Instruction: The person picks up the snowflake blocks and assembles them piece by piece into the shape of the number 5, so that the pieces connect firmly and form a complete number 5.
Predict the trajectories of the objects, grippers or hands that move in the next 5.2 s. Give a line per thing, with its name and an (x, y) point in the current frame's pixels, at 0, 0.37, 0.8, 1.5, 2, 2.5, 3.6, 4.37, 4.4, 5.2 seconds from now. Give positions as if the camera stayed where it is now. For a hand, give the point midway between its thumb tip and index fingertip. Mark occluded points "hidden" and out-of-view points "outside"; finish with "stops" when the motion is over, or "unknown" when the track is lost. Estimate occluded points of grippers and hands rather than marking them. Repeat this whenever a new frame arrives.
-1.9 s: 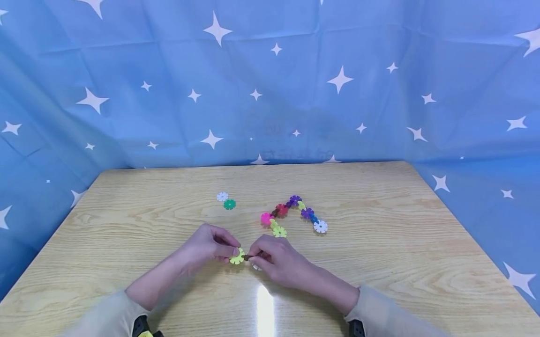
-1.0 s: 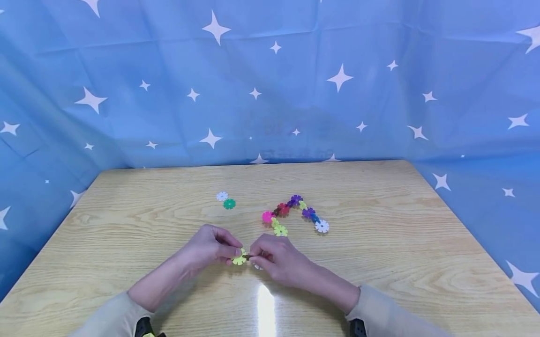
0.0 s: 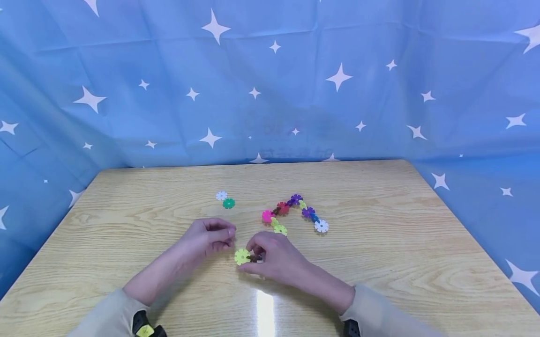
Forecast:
multicolored snowflake block chain: (280, 230) (280, 231) (276, 228) (274, 219) (274, 220) (273, 220) (270, 223) (266, 226) (266, 226) (265, 222)
yellow snowflake block: (242, 256) (244, 261) (245, 264) (250, 258) (250, 258) (249, 259) (246, 265) (241, 270) (240, 270) (241, 261)
green snowflake block: (229, 203) (229, 203) (228, 205) (220, 234) (226, 248) (236, 256) (237, 260) (233, 264) (233, 264) (234, 256)
left hand: (240, 232) (233, 206) (234, 203) (230, 236) (234, 248) (243, 257) (242, 261) (238, 265) (238, 265) (238, 259)
right hand: (249, 263) (252, 267) (252, 269) (258, 262) (258, 263) (257, 264) (252, 272) (249, 276) (249, 276) (246, 265)

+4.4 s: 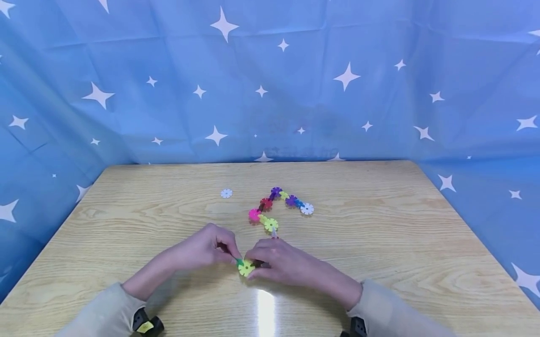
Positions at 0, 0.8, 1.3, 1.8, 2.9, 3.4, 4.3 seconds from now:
multicolored snowflake block chain: (271, 225) (270, 220) (272, 218) (270, 214) stops
yellow snowflake block: (246, 268) (246, 259) (254, 264) (259, 263) (259, 260) (262, 260) hidden
green snowflake block: (239, 262) (240, 254) (246, 253) (249, 255) (250, 254) (253, 254) (255, 249)
white snowflake block: (226, 193) (226, 193) (226, 193) (226, 193) (220, 219) (218, 237) (244, 251)
left hand: (244, 263) (243, 256) (249, 254) (233, 210) (230, 221) (226, 234) (250, 248)
right hand: (254, 274) (251, 263) (253, 257) (257, 259) (259, 257) (262, 256) (265, 249)

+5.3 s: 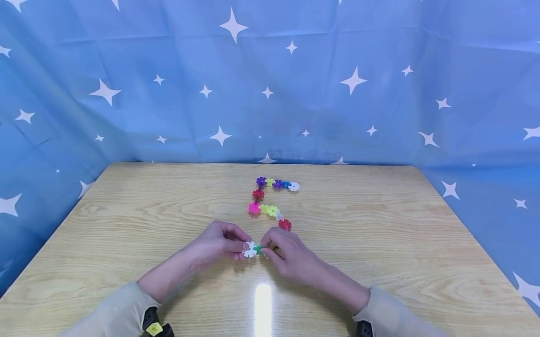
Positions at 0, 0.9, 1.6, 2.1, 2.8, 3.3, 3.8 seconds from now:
yellow snowflake block: hidden hidden (274, 255) (275, 256) (267, 252) (260, 250) (258, 253)
white snowflake block: (250, 249) (252, 252) (255, 256) (254, 256) (247, 249) (240, 245) (238, 246)
left hand: (255, 246) (252, 242) (261, 185) (273, 183) (256, 190) stops
right hand: (268, 252) (270, 253) (283, 253) (282, 260) (275, 256) (268, 255) (266, 257)

